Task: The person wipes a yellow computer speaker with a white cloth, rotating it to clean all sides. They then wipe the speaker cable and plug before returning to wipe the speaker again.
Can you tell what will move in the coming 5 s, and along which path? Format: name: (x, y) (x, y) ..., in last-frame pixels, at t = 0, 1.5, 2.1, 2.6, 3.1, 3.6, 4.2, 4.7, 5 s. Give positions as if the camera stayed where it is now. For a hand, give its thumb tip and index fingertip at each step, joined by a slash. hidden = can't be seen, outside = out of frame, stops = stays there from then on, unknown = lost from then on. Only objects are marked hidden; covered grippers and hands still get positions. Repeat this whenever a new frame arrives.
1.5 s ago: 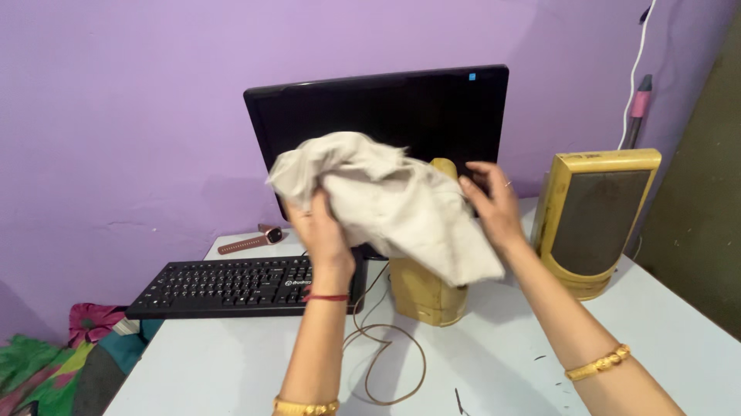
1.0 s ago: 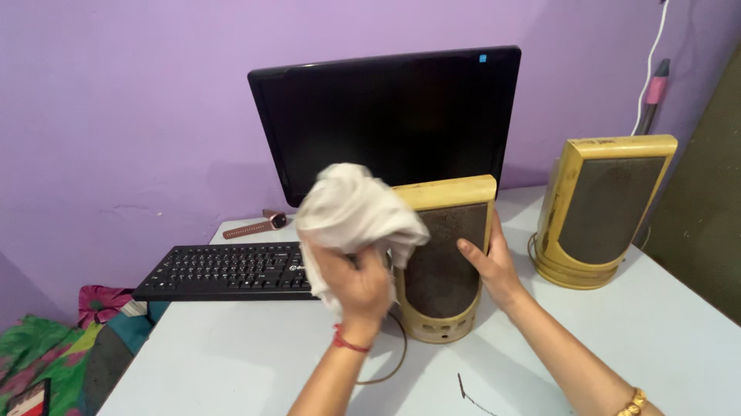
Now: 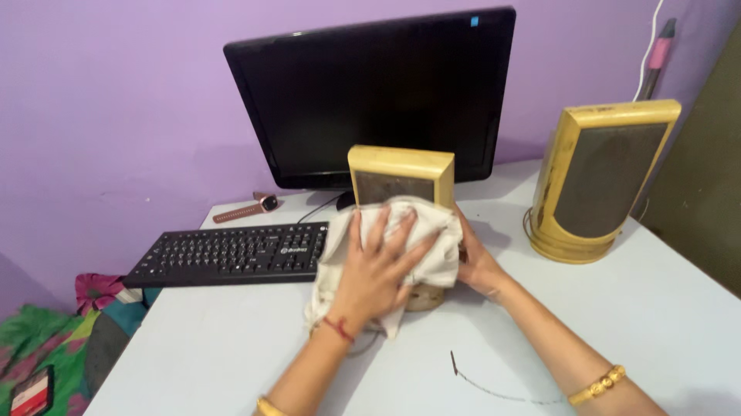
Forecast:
yellow computer speaker: (403, 220) (400, 224) (407, 224) (413, 226) (410, 225) (415, 226) (439, 211) (454, 203) (454, 196)
white cloth: (382, 254) (396, 296) (403, 294) (335, 330) (304, 309) (345, 257) (408, 277) (389, 287) (408, 282)
left hand: (418, 269)/(433, 223) (410, 270)/(375, 265) (424, 301)/(403, 270) (290, 316)/(290, 276) (258, 299)/(262, 270) (413, 227)/(383, 201) (459, 288)/(460, 250) (414, 261)/(391, 237) (468, 297)/(443, 245)
right hand: (430, 268)/(451, 201) (424, 286)/(451, 210) (433, 287)/(458, 213) (430, 284)/(465, 212) (428, 281)/(466, 210) (434, 289)/(458, 215) (469, 267)/(462, 225) (474, 250)/(471, 212) (489, 226)/(448, 222)

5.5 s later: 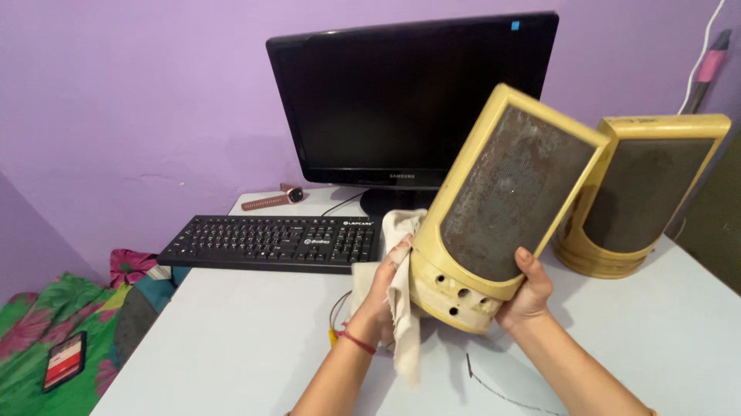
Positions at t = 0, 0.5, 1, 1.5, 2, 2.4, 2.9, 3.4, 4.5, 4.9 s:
yellow computer speaker: (504, 210) (523, 206) (521, 209) (517, 200) (519, 204) (538, 199) (544, 197) (527, 194) (577, 189) (572, 184)
white cloth: (394, 283) (419, 282) (432, 266) (436, 282) (430, 287) (428, 290) (430, 286) (434, 298) (436, 298) (444, 300)
left hand: (406, 240)/(432, 240) (466, 297)/(445, 250) (474, 314)/(466, 267) (464, 312)/(461, 281) (435, 290)/(428, 272) (440, 288)/(435, 268) (468, 297)/(444, 260) (446, 277)/(436, 252) (457, 298)/(444, 258) (487, 293)/(444, 250)
right hand: (520, 251)/(495, 229) (524, 235)/(490, 232) (525, 234)/(478, 231) (503, 241)/(475, 238) (497, 254)/(547, 216) (512, 247)/(555, 219) (508, 247)/(563, 222) (492, 261)/(575, 204) (568, 232)/(554, 206) (535, 244)/(581, 210)

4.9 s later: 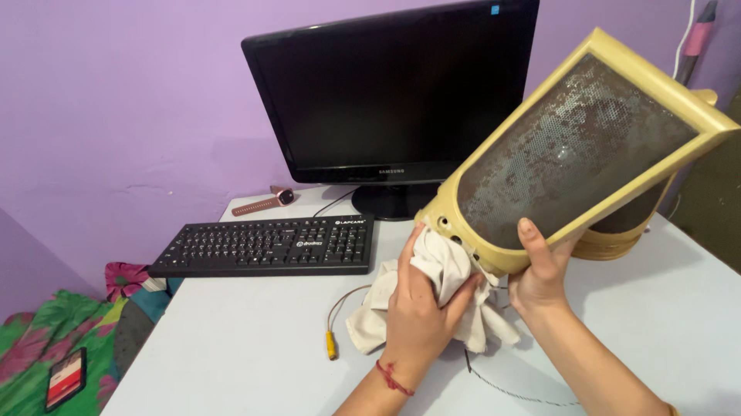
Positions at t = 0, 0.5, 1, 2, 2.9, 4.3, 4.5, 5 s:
yellow computer speaker: (562, 162) (559, 163) (474, 185) (501, 206) (516, 197) (503, 211) (494, 213) (502, 229)
white cloth: (434, 291) (434, 293) (413, 311) (397, 287) (407, 285) (340, 278) (350, 275) (348, 274)
left hand: (478, 281)/(432, 239) (458, 287)/(437, 261) (403, 258)/(397, 229) (417, 252)/(409, 235) (433, 274)/(423, 237) (385, 261)/(370, 223) (392, 262)/(382, 221) (378, 255)/(360, 222)
right hand: (526, 227)/(573, 189) (516, 237)/(573, 187) (514, 248)/(513, 198) (471, 243)/(577, 199) (480, 238)/(598, 213) (471, 232)/(558, 186) (527, 220)/(574, 167) (547, 227)/(546, 181)

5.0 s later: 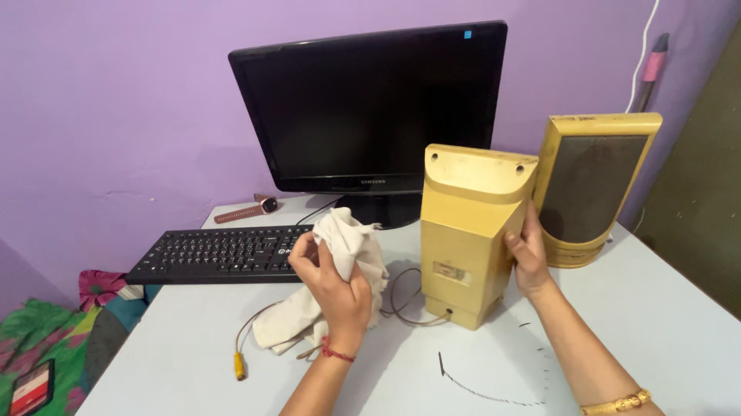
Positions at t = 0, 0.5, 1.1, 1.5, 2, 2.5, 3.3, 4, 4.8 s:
yellow computer speaker: (472, 235) (471, 251) (470, 232) (470, 229) (471, 234) (468, 238) (472, 232) (461, 220) (463, 224)
white cloth: (328, 277) (418, 238) (427, 239) (409, 244) (409, 243) (399, 239) (440, 209) (429, 240) (419, 250)
left hand: (356, 259)/(339, 228) (516, 213)/(504, 173) (517, 201)/(514, 167) (410, 144)/(419, 136) (439, 162)/(428, 144) (435, 134)/(424, 136) (472, 241)/(466, 201) (471, 269)/(484, 245) (482, 296)/(493, 260)
right hand: (512, 232)/(512, 190) (485, 251)/(500, 199) (482, 231)/(495, 190) (489, 245)/(504, 188) (486, 248)/(501, 191) (477, 255)/(493, 197) (479, 248)/(488, 200) (509, 225)/(478, 213) (509, 233)/(470, 230)

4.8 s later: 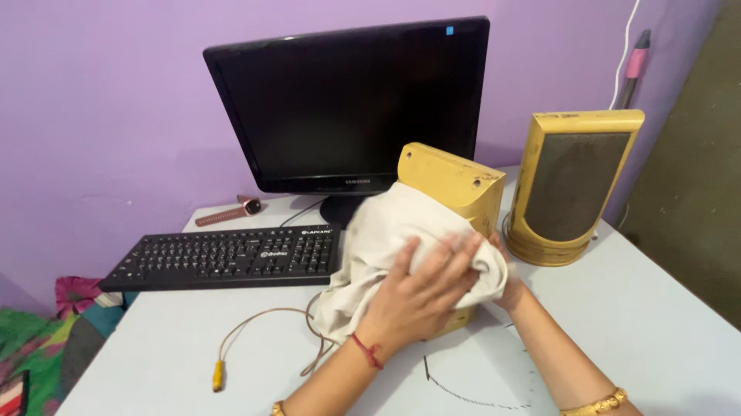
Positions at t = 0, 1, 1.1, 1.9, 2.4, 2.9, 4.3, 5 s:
yellow computer speaker: (449, 225) (434, 209) (433, 206) (427, 202) (419, 224) (454, 216) (428, 210) (418, 199)
white cloth: (399, 254) (356, 279) (356, 279) (340, 285) (339, 292) (345, 288) (338, 296) (352, 282)
left hand: (465, 302)/(476, 264) (412, 315)/(421, 304) (412, 312)/(420, 299) (402, 295)/(399, 276) (390, 259)/(405, 255) (402, 286)/(408, 278) (398, 287)/(388, 260) (453, 287)/(415, 247)
right hand: (495, 234)/(456, 231) (452, 224)/(472, 188) (428, 237)/(475, 188) (406, 250)/(495, 192) (433, 275)/(478, 190) (492, 264)/(483, 210) (435, 258)/(486, 191) (423, 250)/(477, 188)

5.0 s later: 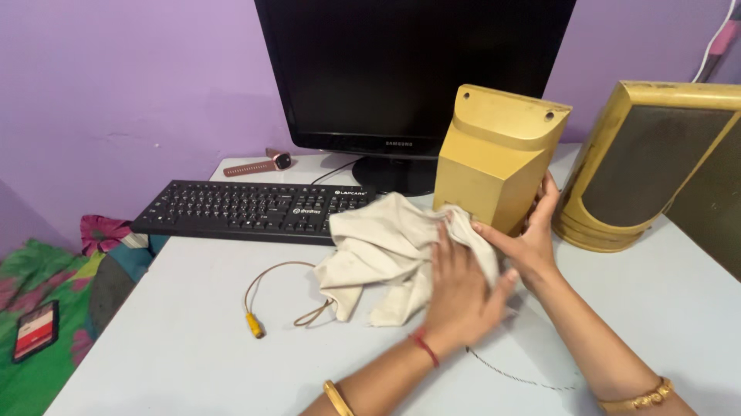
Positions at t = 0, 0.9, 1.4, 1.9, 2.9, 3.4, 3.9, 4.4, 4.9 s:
yellow computer speaker: (496, 171) (498, 180) (493, 264) (505, 137) (510, 168) (502, 191) (499, 207) (494, 216) (495, 216)
white cloth: (396, 254) (429, 181) (482, 161) (530, 256) (514, 240) (530, 252) (542, 269) (543, 260) (547, 259)
left hand: (508, 272)/(466, 224) (518, 206)/(524, 156) (575, 161)/(592, 132) (574, 231)/(584, 194) (507, 83)/(510, 87) (509, 98)/(507, 100) (550, 111)/(522, 101) (547, 135)/(554, 110) (547, 140)/(567, 110)
right hand: (475, 229)/(544, 168) (477, 236)/(530, 171) (485, 246)/(529, 187) (564, 209)/(580, 188) (531, 172)/(564, 118) (524, 188)/(542, 145) (508, 225)/(514, 199) (519, 219)/(520, 199) (522, 215)/(526, 188)

